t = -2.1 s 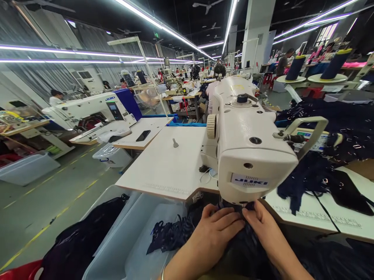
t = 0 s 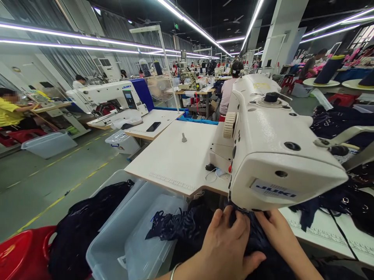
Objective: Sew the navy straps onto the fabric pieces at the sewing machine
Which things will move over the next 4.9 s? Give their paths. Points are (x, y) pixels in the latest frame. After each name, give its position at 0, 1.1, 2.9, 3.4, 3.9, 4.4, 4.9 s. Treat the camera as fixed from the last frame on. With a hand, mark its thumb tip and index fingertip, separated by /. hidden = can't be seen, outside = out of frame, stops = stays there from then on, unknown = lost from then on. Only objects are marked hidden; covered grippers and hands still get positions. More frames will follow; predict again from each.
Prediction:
navy patterned fabric piece: (257, 243) (253, 248) (257, 241) (256, 245) (254, 249) (247, 258) (243, 257)
navy strap: hidden hidden hidden hidden (331, 214) (284, 216) (253, 214)
left hand: (266, 260)/(248, 218) (244, 236)/(246, 216) (242, 239)/(246, 216) unknown
right hand: (253, 206)/(253, 211) (253, 209)/(252, 208) (261, 217)/(257, 230) (299, 239)/(286, 238) (319, 212)/(325, 218) (282, 206)/(279, 208) (251, 210)/(257, 215)

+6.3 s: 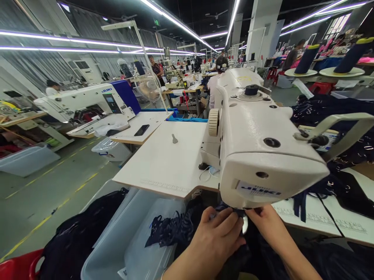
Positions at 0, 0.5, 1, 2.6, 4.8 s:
navy patterned fabric piece: (247, 253) (256, 249) (257, 249) (254, 243) (250, 261)
left hand: (245, 237)/(244, 222) (248, 234)/(243, 214) (247, 232)/(242, 212) (248, 241)/(241, 216) (248, 266)/(238, 271)
right hand: (244, 204)/(246, 206) (241, 198)/(240, 198) (240, 195)/(238, 197) (244, 195)/(239, 197) (253, 244)/(246, 244)

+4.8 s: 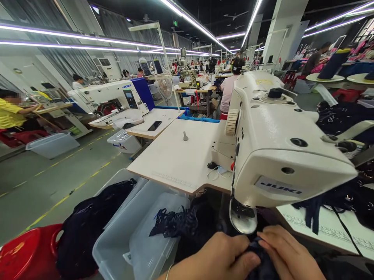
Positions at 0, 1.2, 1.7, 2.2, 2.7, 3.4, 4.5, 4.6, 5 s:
navy patterned fabric piece: (257, 258) (257, 250) (263, 247) (274, 245) (245, 240) (233, 216) stops
left hand: (255, 263)/(244, 266) (252, 230)/(252, 214) (252, 228)/(249, 212) outside/(253, 215) (212, 217)/(219, 202) (237, 231)/(243, 226) (233, 232)/(246, 219) stops
right hand: (262, 243)/(254, 242) (255, 207)/(256, 204) (267, 216)/(267, 218) unknown

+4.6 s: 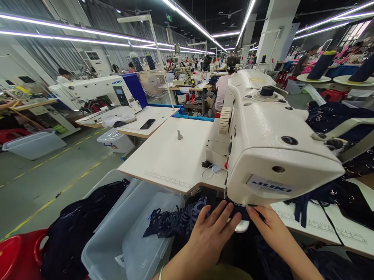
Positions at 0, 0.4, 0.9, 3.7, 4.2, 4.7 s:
navy patterned fabric piece: (225, 214) (224, 214) (223, 214) (240, 250) (246, 263) (248, 264)
left hand: (227, 230)/(239, 217) (229, 230)/(239, 216) (221, 228)/(238, 215) (205, 203)/(204, 203) (241, 236)/(245, 238) (239, 238)/(241, 241)

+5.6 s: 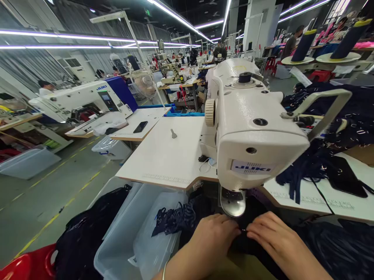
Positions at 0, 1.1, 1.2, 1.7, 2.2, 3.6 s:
navy patterned fabric piece: (244, 243) (242, 238) (243, 239) (250, 250) (254, 253) (243, 223)
navy strap: hidden (248, 220) (250, 218) (269, 232) (273, 238) hidden
left hand: (233, 229)/(235, 229) (241, 236)/(241, 242) (241, 237)/(241, 241) (244, 238)/(245, 234) (249, 241)/(248, 237) (237, 217)/(239, 204)
right hand: (252, 232)/(247, 235) (246, 226)/(242, 221) (248, 226)/(244, 215) (251, 236)/(255, 239) (254, 238)/(256, 245) (242, 185)/(236, 187)

